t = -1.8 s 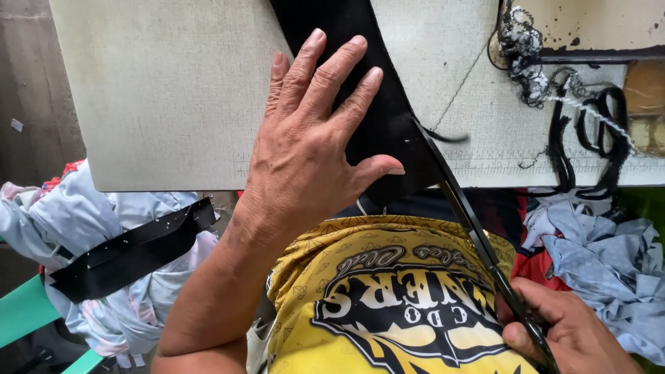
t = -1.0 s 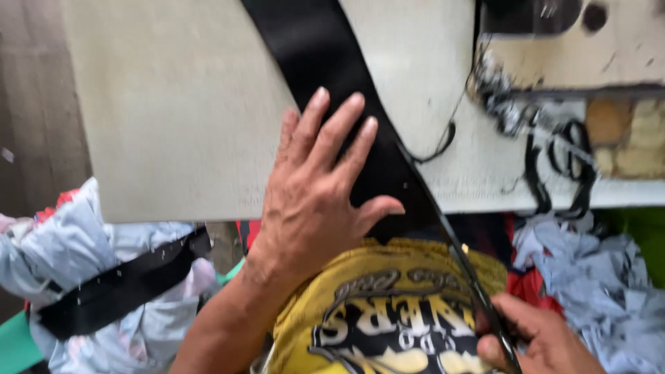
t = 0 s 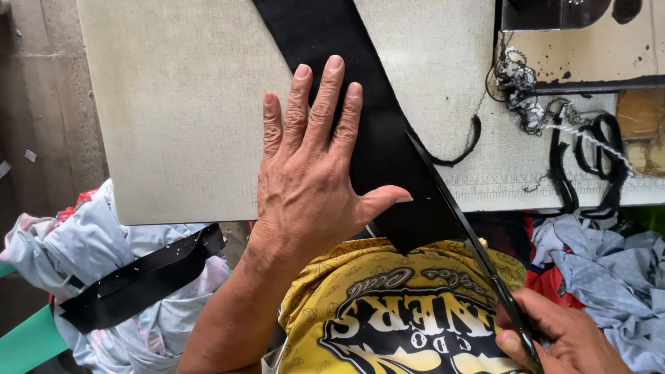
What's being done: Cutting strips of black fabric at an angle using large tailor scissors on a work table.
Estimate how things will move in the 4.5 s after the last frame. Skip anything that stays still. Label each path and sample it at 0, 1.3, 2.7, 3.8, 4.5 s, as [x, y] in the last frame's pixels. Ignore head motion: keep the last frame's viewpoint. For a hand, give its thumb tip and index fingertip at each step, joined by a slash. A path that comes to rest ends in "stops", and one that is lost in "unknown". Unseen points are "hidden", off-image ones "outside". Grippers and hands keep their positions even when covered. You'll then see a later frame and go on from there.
large black tailor scissors: [478, 249] [466, 235] [459, 218] stops
black fabric strip: [361, 104] [363, 119] [359, 114] [356, 112] [354, 116]
left hand: [417, 193]/[357, 84] [433, 225]/[377, 125] [420, 221]/[356, 118] [404, 195]/[331, 90] [398, 195]/[339, 110]
right hand: [496, 330]/[503, 330] [474, 311]/[480, 311] [469, 299]/[462, 297] [471, 300]/[480, 312] [466, 294]/[477, 305]

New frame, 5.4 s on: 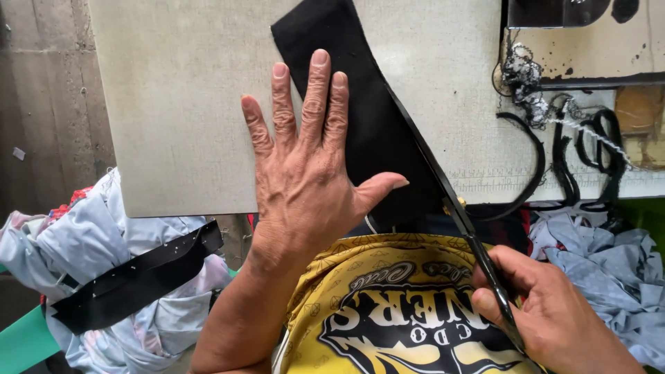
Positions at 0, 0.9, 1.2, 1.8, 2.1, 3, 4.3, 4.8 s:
large black tailor scissors: [456, 208] [455, 208] [453, 203] [452, 195] [455, 202] [452, 194] [450, 188] [445, 187]
black fabric strip: [366, 114] [375, 124] [372, 128] [376, 135] [378, 133] [380, 143] stops
left hand: [413, 178]/[340, 72] [398, 150]/[335, 42] [405, 161]/[337, 56] [415, 181]/[341, 78] [418, 180]/[341, 79] [427, 195]/[350, 98] [424, 202]/[349, 100] [423, 206]/[349, 101]
right hand: [470, 292]/[474, 293] [469, 288]/[475, 293] [466, 284]/[474, 289] [463, 278]/[469, 284] [463, 285]/[458, 279] [455, 273]/[467, 285] [457, 270]/[468, 280] [462, 266]/[467, 279]

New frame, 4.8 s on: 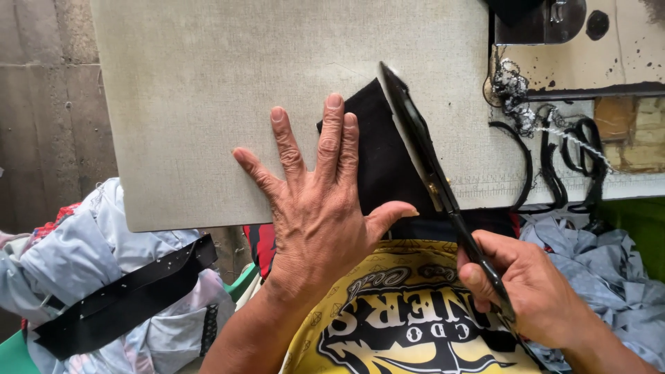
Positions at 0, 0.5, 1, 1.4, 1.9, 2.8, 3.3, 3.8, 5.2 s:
large black tailor scissors: [442, 192] [511, 215] [457, 269] [426, 243] [423, 237] [421, 223] [421, 222] [418, 211] [463, 211]
black fabric strip: [382, 156] [357, 175] [354, 174] [352, 172] [351, 170] [353, 170] [351, 169] [349, 164] hidden
left hand: [423, 211]/[350, 112] [351, 145]/[330, 105] [357, 176]/[336, 137] [361, 178]/[336, 144] [361, 180]/[336, 147] [365, 180]/[340, 146] [364, 181]/[339, 146] [356, 178]/[338, 148] outside
right hand: [462, 268]/[467, 281] [538, 291]/[523, 299] [493, 332]/[483, 337] [444, 315]/[447, 319] [435, 312]/[451, 318] [427, 299]/[430, 287] [432, 295]/[453, 302] [434, 286]/[447, 305] [493, 277]/[469, 285]

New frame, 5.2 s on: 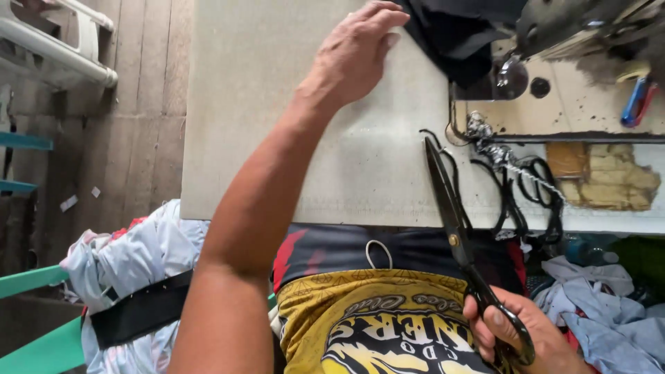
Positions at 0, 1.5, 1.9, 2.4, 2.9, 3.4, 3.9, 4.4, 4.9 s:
large black tailor scissors: [458, 241] [411, 236] [436, 240] [475, 291] [484, 304] [478, 289] [472, 292] [461, 285] [455, 287]
black fabric strip: hidden [280, 121] [283, 129] [324, 158] [345, 165] [341, 163] [340, 160] [346, 162] [347, 160]
left hand: [394, 34]/[408, 17] [359, 124]/[317, 125] [361, 157]/[314, 139] [326, 156]/[292, 116] [366, 197]/[328, 118] [365, 198]/[328, 118] [364, 202]/[328, 119] [374, 213]/[339, 126] [386, 228]/[349, 137]
right hand: [484, 303]/[465, 313] [453, 295]/[416, 312] [472, 306]/[451, 317] [526, 353]/outside outside [509, 363]/[494, 356] [491, 360]/[496, 366] [474, 352]/[472, 335] [469, 362]/[469, 351]

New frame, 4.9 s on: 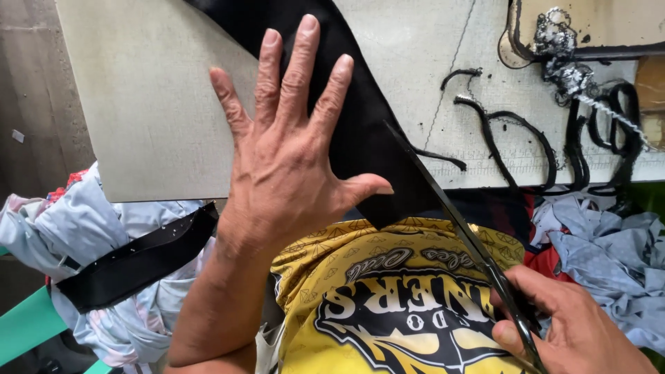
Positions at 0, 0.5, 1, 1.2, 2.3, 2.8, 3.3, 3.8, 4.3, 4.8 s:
large black tailor scissors: [470, 237] [465, 234] [458, 225] [457, 223] [459, 215] [456, 220] [453, 216] [459, 224] stops
black fabric strip: [348, 93] [346, 93] [334, 84] [332, 84] [347, 98] [343, 88] [331, 83] [331, 80] stops
left hand: [404, 190]/[349, 55] [401, 193]/[351, 60] [406, 208]/[363, 76] [408, 204]/[362, 74] [398, 158]/[331, 27] [408, 183]/[347, 57] [407, 183]/[351, 60] [394, 158]/[350, 50] [397, 157]/[350, 50] [407, 166]/[351, 57]
right hand: [486, 319]/[483, 303] [481, 311]/[488, 318] [465, 300]/[464, 295] [470, 301]/[483, 312] [473, 293]/[480, 298] [471, 300]/[469, 294] [468, 294]/[478, 309] [476, 298]/[473, 303] [461, 294]/[458, 288] [470, 303]/[472, 304]

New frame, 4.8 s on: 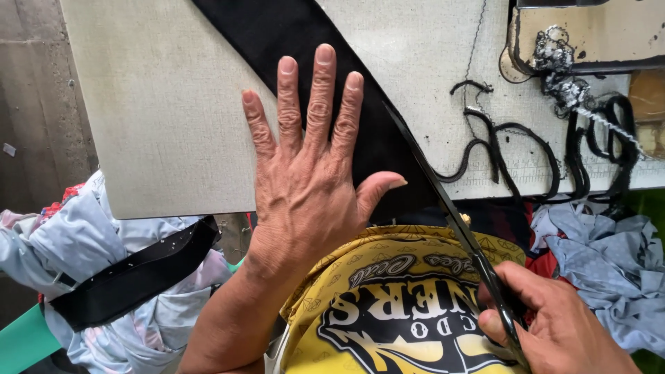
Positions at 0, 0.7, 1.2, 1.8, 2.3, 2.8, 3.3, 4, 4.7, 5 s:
large black tailor scissors: [461, 229] [457, 221] [455, 216] [452, 216] [453, 222] [453, 216] [449, 214] [446, 219] stops
black fabric strip: [338, 93] [333, 92] [329, 92] [336, 100] [334, 101] [336, 105] [335, 111] [339, 113] [346, 124] [348, 131]
left hand: [414, 178]/[358, 74] [424, 203]/[362, 98] [429, 219]/[373, 115] [389, 165]/[310, 54] [396, 178]/[314, 72] [407, 196]/[326, 94] [415, 216]/[341, 117] [385, 168]/[298, 58] [397, 191]/[310, 89] [404, 199]/[315, 100]
right hand: [477, 312]/[480, 313] [472, 301]/[464, 296] [467, 295]/[475, 308] [466, 297]/[469, 299] [468, 305]/[471, 307] [463, 299]/[479, 312] [463, 295]/[468, 300] [461, 299]/[465, 301] [462, 299]/[469, 303] [453, 294]/[464, 301]

